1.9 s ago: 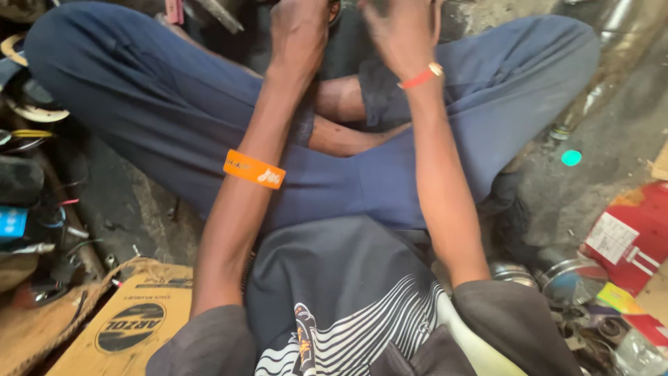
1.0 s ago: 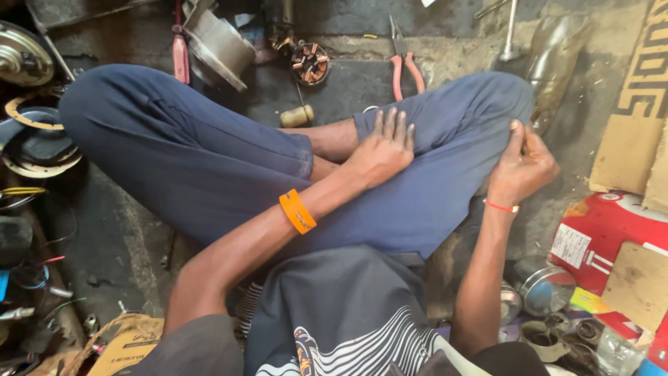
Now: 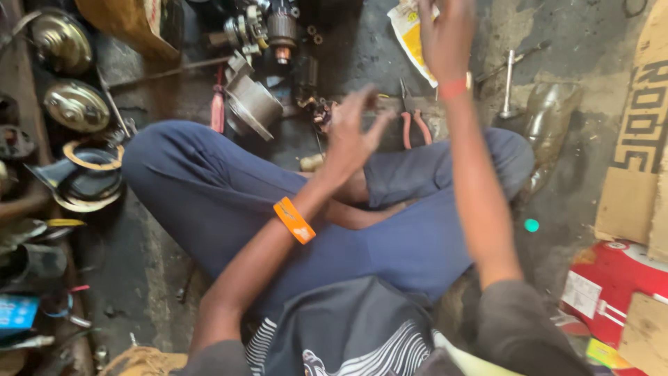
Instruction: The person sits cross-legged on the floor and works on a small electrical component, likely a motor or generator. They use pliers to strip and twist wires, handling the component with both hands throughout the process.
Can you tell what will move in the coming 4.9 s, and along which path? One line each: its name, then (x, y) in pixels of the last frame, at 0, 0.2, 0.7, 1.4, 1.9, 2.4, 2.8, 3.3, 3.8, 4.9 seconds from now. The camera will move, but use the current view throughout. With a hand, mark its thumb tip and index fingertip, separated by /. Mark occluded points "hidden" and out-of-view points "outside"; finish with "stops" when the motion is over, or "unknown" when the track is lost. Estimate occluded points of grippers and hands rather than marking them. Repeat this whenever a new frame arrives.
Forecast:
red-handled needle-nose pliers: (410, 115) (407, 112) (400, 104) (384, 105) (376, 101) (372, 102) (371, 100) (380, 100) (389, 97) (373, 103)
white and pink electrical wire: hidden (388, 73) (378, 74) (361, 71) (353, 77) (357, 79) (369, 77) (366, 78) (365, 79) (361, 84)
left hand: (390, 111)/(374, 82) (376, 95)/(369, 72) (359, 87)/(360, 81) (341, 74)/(338, 68) (338, 75)/(336, 70) (348, 83)/(342, 79) (359, 92)/(353, 90) (367, 102)/(366, 94) (357, 90)/(356, 87) (351, 89)/(352, 83)
right hand: (416, 18)/(424, 19) (377, 97)/(376, 94) (389, 120)/(416, 95) (386, 121)/(375, 79) (377, 130)/(369, 83) (374, 123)/(372, 77) (367, 119)/(368, 86) (373, 103)/(383, 108) (377, 101)/(372, 93) (367, 110)/(362, 105)

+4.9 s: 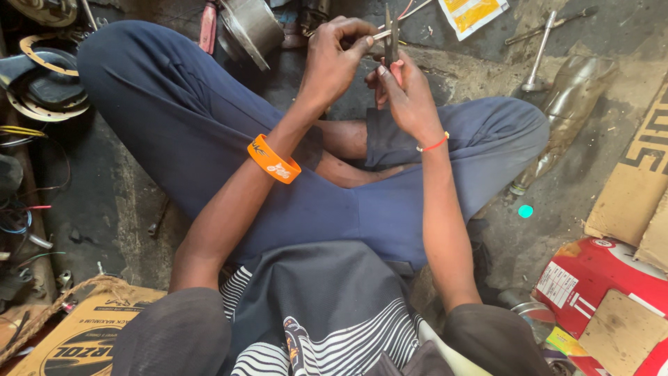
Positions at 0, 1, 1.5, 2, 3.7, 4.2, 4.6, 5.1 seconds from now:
red-handled needle-nose pliers: (391, 59) (420, 48) (420, 43) (414, 45) (421, 86) (512, 70) (497, 58) (394, 44)
white and pink electrical wire: (382, 33) (385, 37) (382, 32) (376, 28) (341, 17) (383, 0) (369, 4) (351, 8)
left hand: (370, 38)/(371, 32) (384, 51)/(377, 49) (378, 44)/(380, 52) (369, 33)/(374, 38) outside unknown
right hand: (383, 66)/(378, 60) (399, 53)/(405, 44) (384, 51)/(395, 39) (381, 49)/(395, 39) (425, 74)/(419, 94) (545, 35)/(530, 58) (524, 30)/(514, 30) (405, 62)/(401, 37)

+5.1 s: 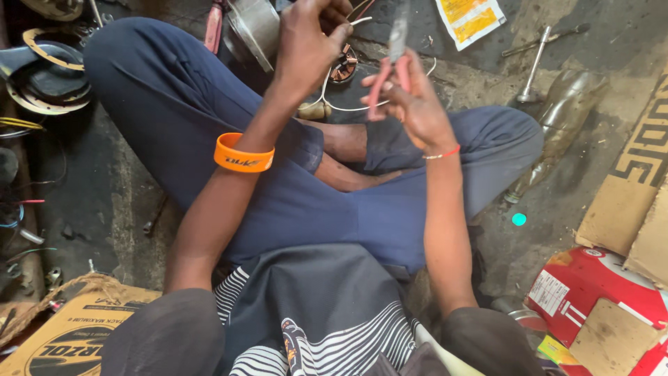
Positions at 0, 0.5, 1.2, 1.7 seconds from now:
red-handled needle-nose pliers: (394, 61) (382, 62) (376, 67) (394, 66)
white and pink electrical wire: (353, 25) (365, 23) (370, 40) (382, 39)
left hand: (347, 23)/(346, 10) (357, 32)/(354, 24) (365, 43)/(358, 20) (373, 45)/(373, 35)
right hand: (404, 78)/(400, 54) (372, 90)/(387, 38) (375, 88)/(383, 39) (381, 77)/(379, 60)

